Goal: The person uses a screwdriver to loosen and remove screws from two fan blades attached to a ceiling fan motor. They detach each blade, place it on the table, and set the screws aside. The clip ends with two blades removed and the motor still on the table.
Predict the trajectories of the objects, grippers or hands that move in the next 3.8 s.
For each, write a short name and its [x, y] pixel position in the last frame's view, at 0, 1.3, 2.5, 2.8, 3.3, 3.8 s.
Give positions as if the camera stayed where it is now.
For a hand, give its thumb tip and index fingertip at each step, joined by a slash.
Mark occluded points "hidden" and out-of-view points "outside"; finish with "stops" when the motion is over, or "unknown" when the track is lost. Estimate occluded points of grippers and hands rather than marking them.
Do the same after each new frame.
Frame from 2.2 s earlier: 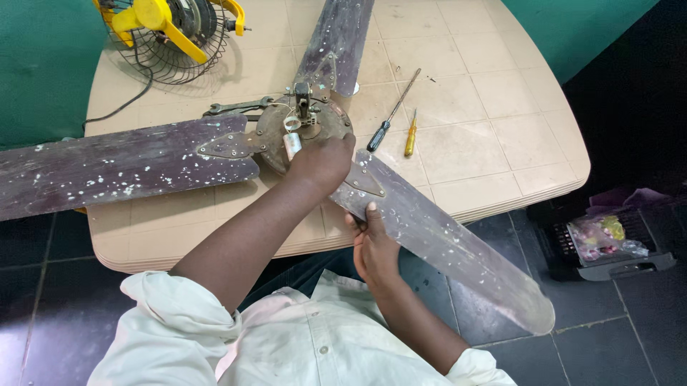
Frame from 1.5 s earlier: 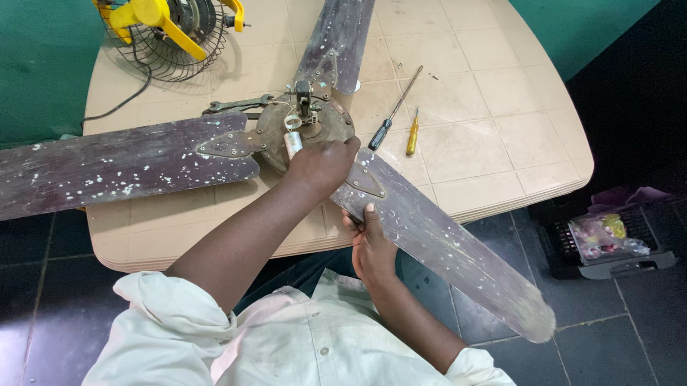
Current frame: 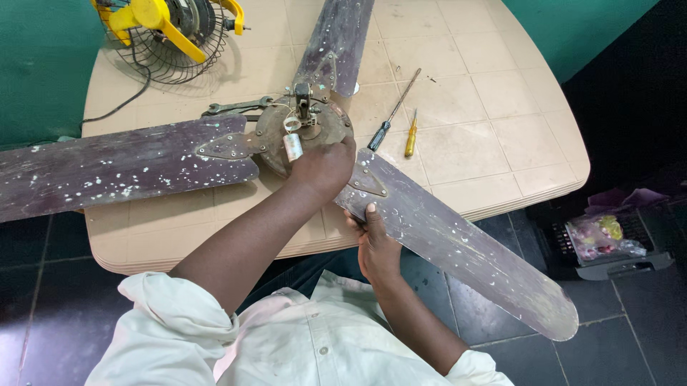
paint-speckled ceiling fan blade: [459, 244] [493, 218] [436, 182] [434, 150] [477, 70] [465, 78]
left hand: [343, 154]/[341, 150] [350, 169]/[358, 188] [340, 83]/[347, 88] [361, 71]/[368, 80] [336, 152]/[333, 152] [330, 162]/[329, 154]
right hand: [371, 208]/[371, 197] [409, 170]/[395, 168] [519, 272]/[501, 244] [502, 230]/[492, 225] [516, 126]/[509, 125] [500, 123]/[505, 122]

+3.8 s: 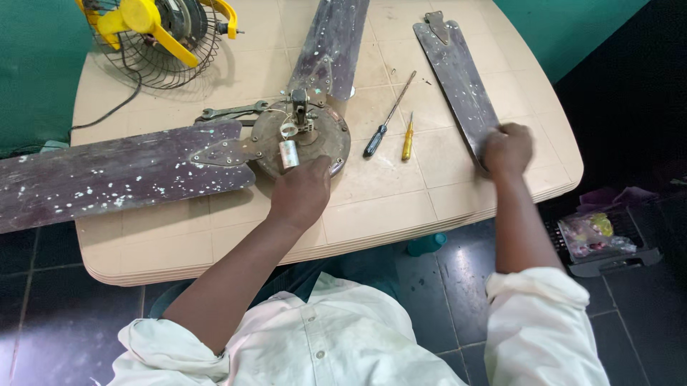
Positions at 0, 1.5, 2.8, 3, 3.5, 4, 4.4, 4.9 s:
paint-speckled ceiling fan blade: [459, 86] [471, 93] [471, 93] [471, 93] [471, 93] [468, 89] [473, 67] [360, 72]
small screws and washers: hidden [358, 185] hidden hidden [453, 131] [453, 131] [453, 131] hidden
left hand: [328, 172]/[327, 164] [356, 168]/[356, 175] [351, 177]/[357, 159] [348, 181]/[353, 161] [351, 183]/[354, 161] [349, 182]/[354, 161] [349, 182]/[353, 162] [321, 155]/[313, 99]
right hand: [495, 129]/[499, 128] [379, 170]/[355, 175] [444, 114]/[440, 106] [443, 115]/[439, 109] [482, 105]/[488, 99] [465, 141]/[505, 114] [496, 131]/[500, 124] [482, 150]/[480, 138]

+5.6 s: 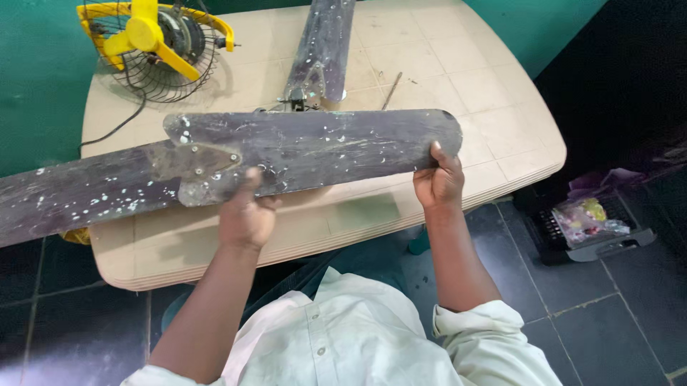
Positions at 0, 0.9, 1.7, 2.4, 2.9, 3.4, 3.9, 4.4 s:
paint-speckled ceiling fan blade: [311, 150] [315, 158] [334, 157] [341, 140] [330, 148] [317, 157] [302, 151] [295, 160]
left hand: [254, 171]/[248, 160] [192, 178]/[193, 168] [204, 181]/[216, 170] [187, 170]/[231, 179] [233, 185]/[225, 168] [216, 197]/[207, 177] [199, 194]/[186, 175] [194, 200]/[179, 177]
right hand: [437, 144]/[438, 132] [456, 120]/[446, 113] [476, 109]/[453, 96] [460, 114]/[464, 98] [443, 121]/[443, 113] [441, 112]/[442, 96] [458, 104]/[433, 98] [439, 111]/[435, 100]

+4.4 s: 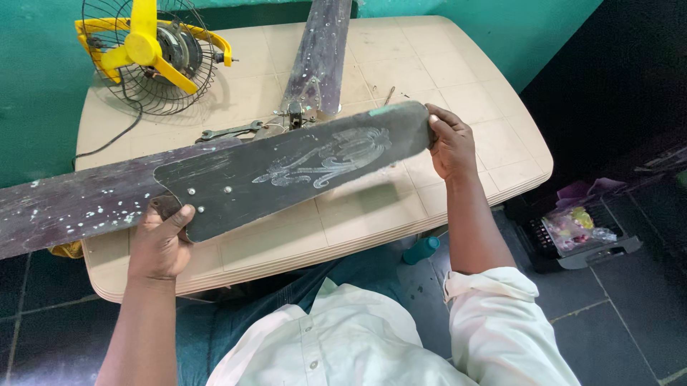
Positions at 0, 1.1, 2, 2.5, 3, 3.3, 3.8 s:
paint-speckled ceiling fan blade: [293, 168] [329, 166] [341, 143] [352, 145] [337, 184] [311, 177] [324, 115]
left hand: [193, 210]/[178, 187] [225, 195]/[214, 179] [242, 181]/[232, 159] [255, 189]/[241, 166] [215, 172]/[195, 155] [171, 136]/[154, 117] [221, 136]/[263, 127]
right hand: [432, 119]/[428, 107] [445, 116]/[442, 117] [452, 132]/[450, 136] [459, 135]/[457, 139] [474, 166]/[465, 167] [431, 185]/[419, 177] [452, 158]/[445, 155]

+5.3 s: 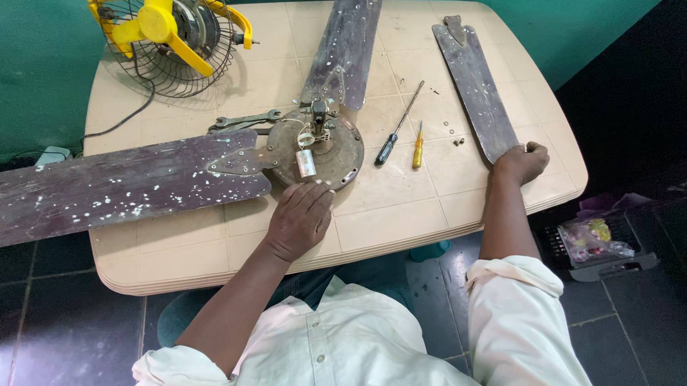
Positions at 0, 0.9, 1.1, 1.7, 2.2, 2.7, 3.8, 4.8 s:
small yellow screwdriver: [419, 147] [419, 142] [419, 144] [307, 211] [277, 209] [280, 210] [280, 205] [279, 204]
small screws and washers: [456, 139] [456, 139] [456, 139] [456, 139] [456, 139] [452, 135] hidden [454, 113]
left hand: [327, 210]/[331, 192] [330, 215]/[324, 210] [327, 215]/[321, 212] [305, 223]/[303, 199] [270, 209]/[270, 199] [272, 210]/[272, 203] [272, 208]/[271, 199] [272, 206]/[271, 197]
right hand: [521, 147]/[529, 146] [404, 162]/[409, 156] [418, 161]/[419, 156] [310, 220]/[309, 208] [399, 156]/[399, 143] [456, 140]/[453, 136] [448, 115]/[445, 113] [469, 135]/[485, 130]

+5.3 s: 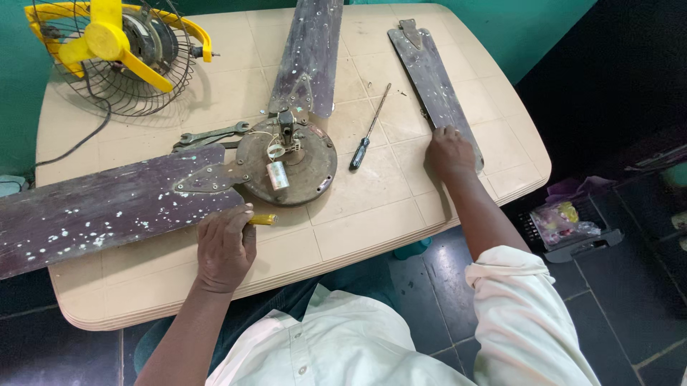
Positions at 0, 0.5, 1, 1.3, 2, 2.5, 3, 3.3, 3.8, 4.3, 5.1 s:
small yellow screwdriver: [259, 220] [257, 220] [250, 221] [197, 222] [190, 175] [196, 173] [303, 206] [375, 129] [376, 135] stops
long black-handled screwdriver: [369, 129] [369, 129] [369, 129] [369, 129] [369, 129] [369, 129] [369, 129] [369, 129] [369, 129] [359, 128] [173, 137]
left hand: [250, 222]/[248, 213] [251, 223]/[249, 213] [250, 226]/[246, 216] [225, 213]/[205, 199] [223, 173]/[209, 158] [222, 171]/[208, 158] [320, 204]/[309, 182] [283, 215]/[277, 196] [253, 210]/[243, 193] [253, 212]/[241, 194] [216, 175]/[225, 163]
right hand: [438, 147]/[442, 136] [412, 141]/[423, 128] [399, 134]/[412, 118] [331, 169]/[333, 155] [303, 184]/[306, 168] [304, 184]/[308, 168] [312, 188]/[317, 178] [381, 142]/[384, 130] [369, 150]/[370, 132] [360, 132]/[350, 117] [314, 161]/[319, 138]

